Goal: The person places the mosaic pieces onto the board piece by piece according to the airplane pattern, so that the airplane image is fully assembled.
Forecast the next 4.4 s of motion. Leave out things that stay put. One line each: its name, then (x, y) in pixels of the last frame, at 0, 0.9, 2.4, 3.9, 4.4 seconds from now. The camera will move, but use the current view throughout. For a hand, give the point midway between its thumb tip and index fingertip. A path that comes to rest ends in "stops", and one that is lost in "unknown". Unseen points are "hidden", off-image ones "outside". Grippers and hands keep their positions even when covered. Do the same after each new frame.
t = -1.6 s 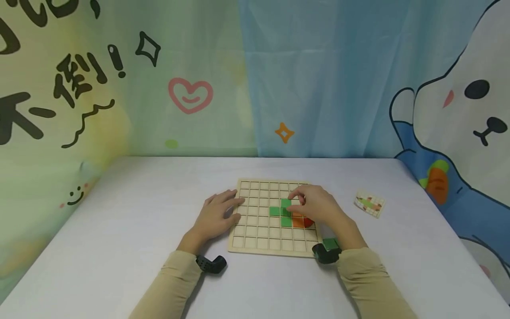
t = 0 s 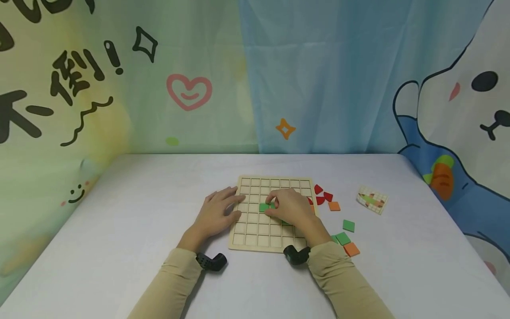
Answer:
green square tile: (348, 226) (348, 226) (328, 217) (277, 216) (276, 217)
right hand: (271, 208) (322, 202) (332, 217) (282, 217) (281, 218)

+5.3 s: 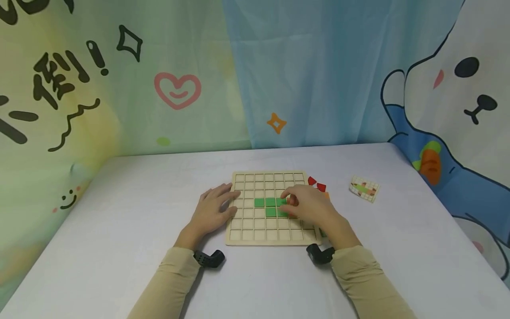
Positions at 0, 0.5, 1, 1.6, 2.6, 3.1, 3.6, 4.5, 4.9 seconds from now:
green square tile: (326, 231) (326, 231) (324, 217) (322, 209) (321, 207) (315, 199) (294, 199) (264, 210) (262, 212)
right hand: (286, 204) (319, 206) (325, 208) (325, 208) (327, 206) (322, 201) (300, 199) (270, 210) (268, 212)

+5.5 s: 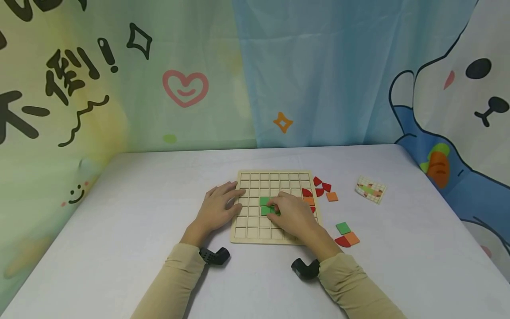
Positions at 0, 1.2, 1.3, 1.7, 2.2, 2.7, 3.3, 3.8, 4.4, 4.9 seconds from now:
green square tile: (343, 228) (343, 228) (343, 228) (343, 228) (343, 228) (340, 224) (328, 213) (327, 213) (326, 209) (314, 204)
right hand: (273, 210) (273, 210) (273, 210) (281, 203) (328, 199) (338, 212) (332, 214) (334, 213) (332, 210) (321, 205)

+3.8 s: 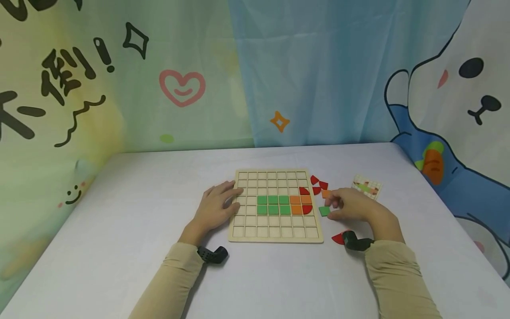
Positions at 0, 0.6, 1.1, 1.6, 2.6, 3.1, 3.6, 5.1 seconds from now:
green square tile: (324, 211) (323, 207) (311, 203) (291, 204) (253, 209) stops
right hand: (330, 211) (329, 208) (318, 203) (299, 204) (261, 209) (259, 209) (259, 210) (326, 179)

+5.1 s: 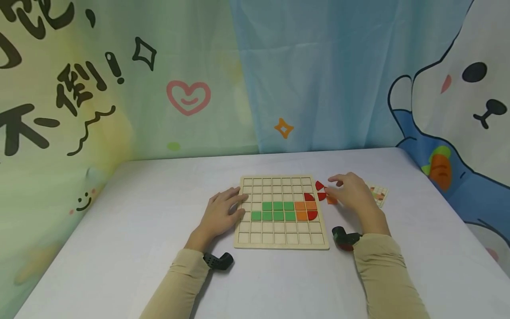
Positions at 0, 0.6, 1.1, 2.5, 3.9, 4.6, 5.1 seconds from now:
red quarter-circle tile: hidden (329, 189) (329, 187) (268, 203) (258, 206) stops
right hand: (330, 184) (333, 190) (333, 188) (271, 201) (264, 204) stops

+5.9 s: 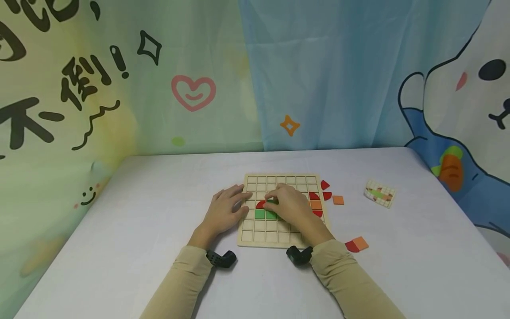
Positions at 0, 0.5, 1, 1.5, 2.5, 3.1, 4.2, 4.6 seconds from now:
red quarter-circle tile: (325, 184) (325, 184) (325, 184) (324, 184) (328, 185) (317, 179) (263, 199) (254, 210)
right hand: (270, 201) (308, 182) (330, 181) (331, 182) (334, 185) (322, 181) (269, 199) (260, 209)

